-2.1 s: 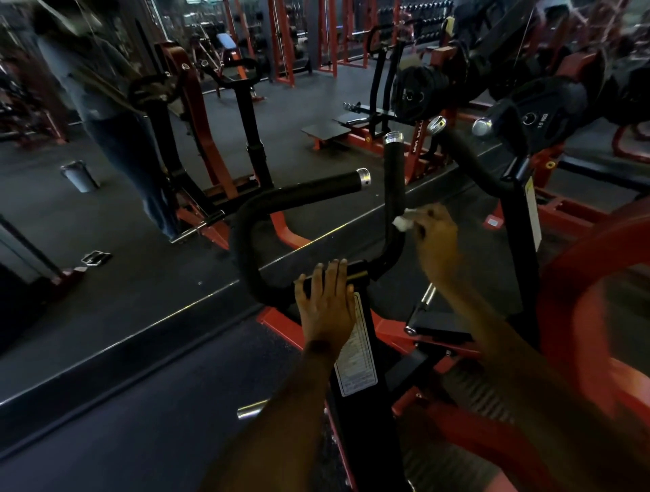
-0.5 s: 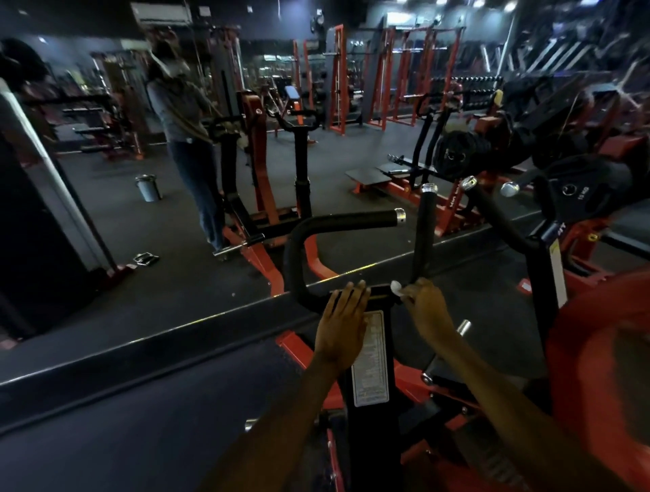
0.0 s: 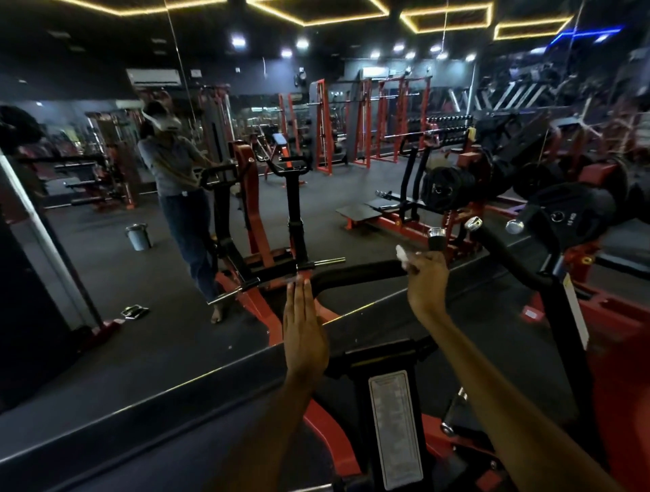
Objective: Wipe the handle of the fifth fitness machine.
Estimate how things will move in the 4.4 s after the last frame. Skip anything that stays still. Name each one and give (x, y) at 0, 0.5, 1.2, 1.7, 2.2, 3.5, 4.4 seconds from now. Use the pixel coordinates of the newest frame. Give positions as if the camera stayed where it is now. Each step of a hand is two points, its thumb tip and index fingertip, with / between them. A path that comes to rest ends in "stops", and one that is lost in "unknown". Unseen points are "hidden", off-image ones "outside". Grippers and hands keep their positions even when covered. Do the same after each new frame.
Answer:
small crumpled white wipe: (405, 299) (391, 255) (356, 265) (388, 264) (412, 283) (387, 263) (364, 260)

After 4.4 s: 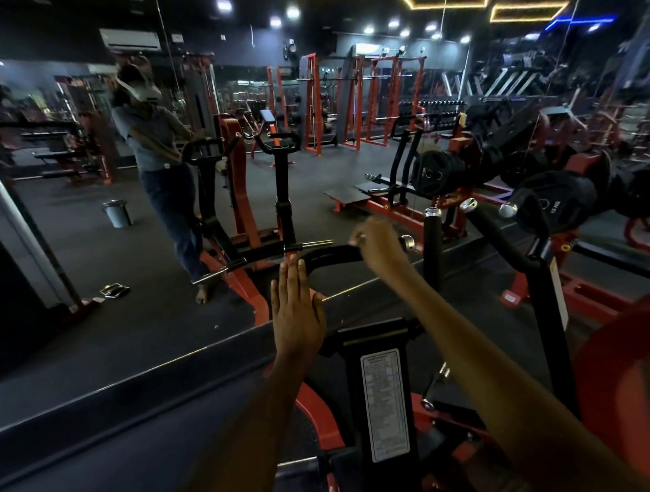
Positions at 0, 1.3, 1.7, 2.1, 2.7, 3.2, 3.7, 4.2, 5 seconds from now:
small crumpled white wipe: (360, 238) (381, 235) (390, 243) (354, 257) (337, 268) (319, 250) (325, 251) (333, 250) (295, 367)
left hand: (314, 292)/(296, 262) (316, 292)/(296, 261) (315, 292)/(296, 262) (315, 292)/(297, 262) (316, 294)/(298, 264) (317, 294)/(292, 264) (318, 294)/(293, 264) (317, 296)/(296, 266) (232, 405)/(220, 382)
right hand: (366, 237)/(365, 238) (384, 236)/(386, 233) (389, 242)/(388, 246) (361, 265)/(352, 259) (328, 272)/(327, 266) (328, 259)/(326, 258) (328, 250)/(330, 253) (347, 251)/(342, 241) (285, 369)/(286, 372)

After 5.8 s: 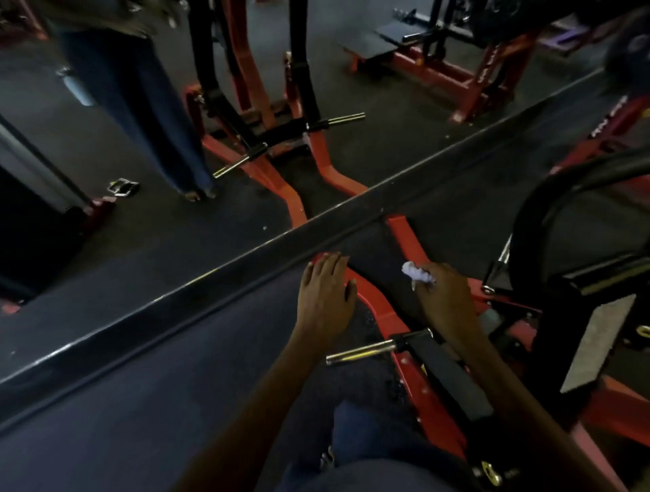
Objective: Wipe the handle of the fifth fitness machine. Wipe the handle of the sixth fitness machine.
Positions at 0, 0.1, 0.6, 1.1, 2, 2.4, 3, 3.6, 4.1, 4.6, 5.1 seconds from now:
small crumpled white wipe: (416, 273) (407, 256) (412, 173) (510, 155) (525, 174) (535, 186) (498, 246) (508, 255) (542, 205) (535, 230) (525, 226)
left hand: (349, 277)/(343, 251) (348, 259)/(345, 235) (369, 178)/(371, 168) (463, 167)/(480, 161) unknown
right hand: (417, 272)/(407, 271) (409, 257)/(398, 254) (414, 170)/(403, 174) (502, 163)/(510, 154) unknown

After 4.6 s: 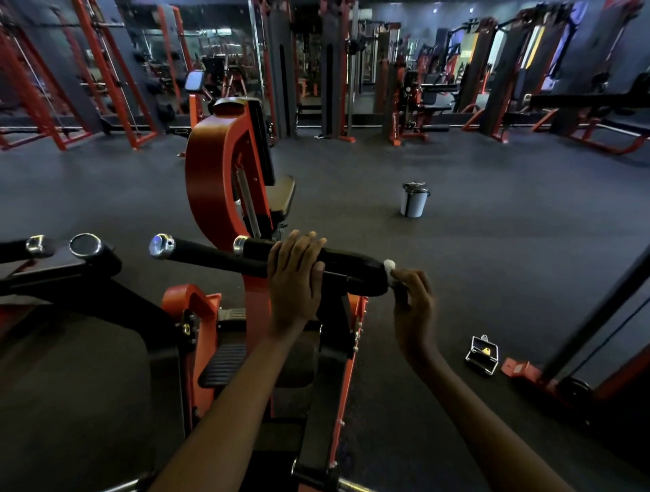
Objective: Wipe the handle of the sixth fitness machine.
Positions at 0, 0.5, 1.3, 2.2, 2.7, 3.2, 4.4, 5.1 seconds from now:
small crumpled white wipe: (390, 269) (371, 288) (367, 291) (351, 280) (393, 298) hidden (392, 302) (382, 259)
left hand: (314, 250)/(316, 235) (303, 246)/(303, 238) (300, 248)/(301, 238) (302, 257)/(308, 237) (306, 261)/(311, 238) (303, 258)/(309, 235) stops
right hand: (392, 291)/(390, 280) (376, 299)/(372, 285) (367, 304)/(367, 288) (343, 291)/(347, 280) (386, 296)/(387, 288) (385, 270)/(383, 273) (396, 291)/(390, 293) (381, 268)/(384, 253)

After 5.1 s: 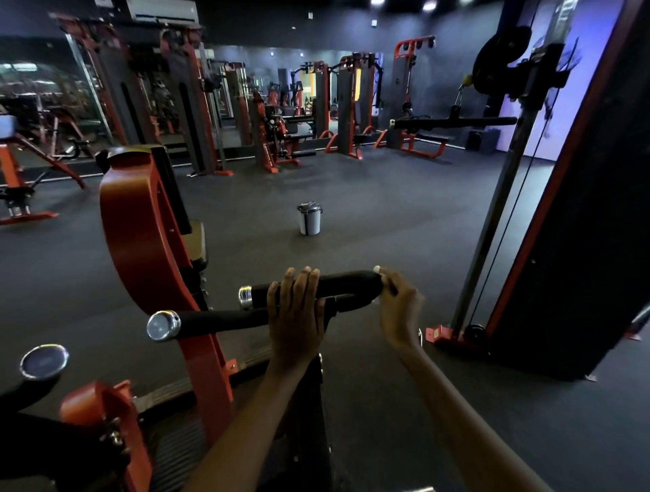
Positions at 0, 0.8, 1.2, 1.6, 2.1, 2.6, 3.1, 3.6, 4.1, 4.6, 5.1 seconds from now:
small crumpled white wipe: (379, 271) (356, 269) (381, 273) (367, 312) (367, 311) (385, 289) (408, 297) (504, 290) (519, 272) (447, 213) (358, 201)
left hand: (316, 291)/(310, 269) (316, 293)/(310, 270) (317, 292)/(311, 270) (317, 293)/(311, 269) (316, 292)/(312, 269) (317, 291)/(311, 268) (326, 292)/(314, 270) (461, 293)/(449, 276) (487, 276)/(469, 262) (427, 223)/(414, 219) (346, 212)/(333, 209)
right hand: (382, 278)/(378, 265) (360, 282)/(351, 280) (384, 288)/(381, 272) (370, 310)/(368, 301) (370, 312)/(366, 302) (387, 292)/(386, 284) (410, 304)/(411, 307) (503, 293)/(505, 296) (519, 270)/(522, 274) (447, 209)/(453, 217) (357, 197)/(361, 203)

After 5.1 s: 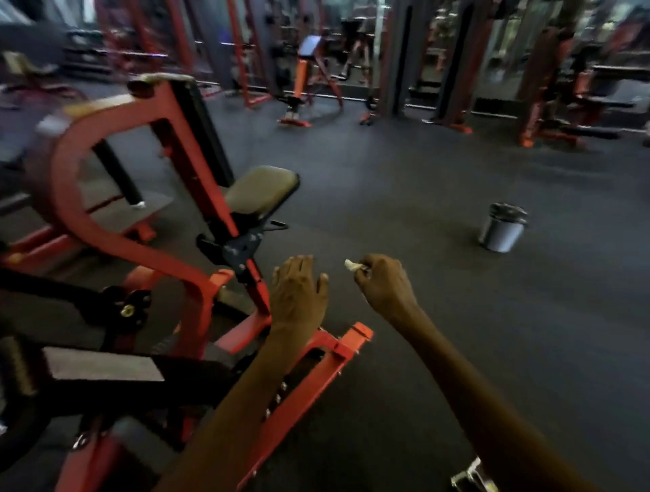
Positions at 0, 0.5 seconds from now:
small crumpled white wipe: (354, 267) (255, 194)
left hand: (317, 272)/(305, 254) (214, 203)/(198, 193)
right hand: (353, 260)/(362, 274) (261, 194)/(262, 196)

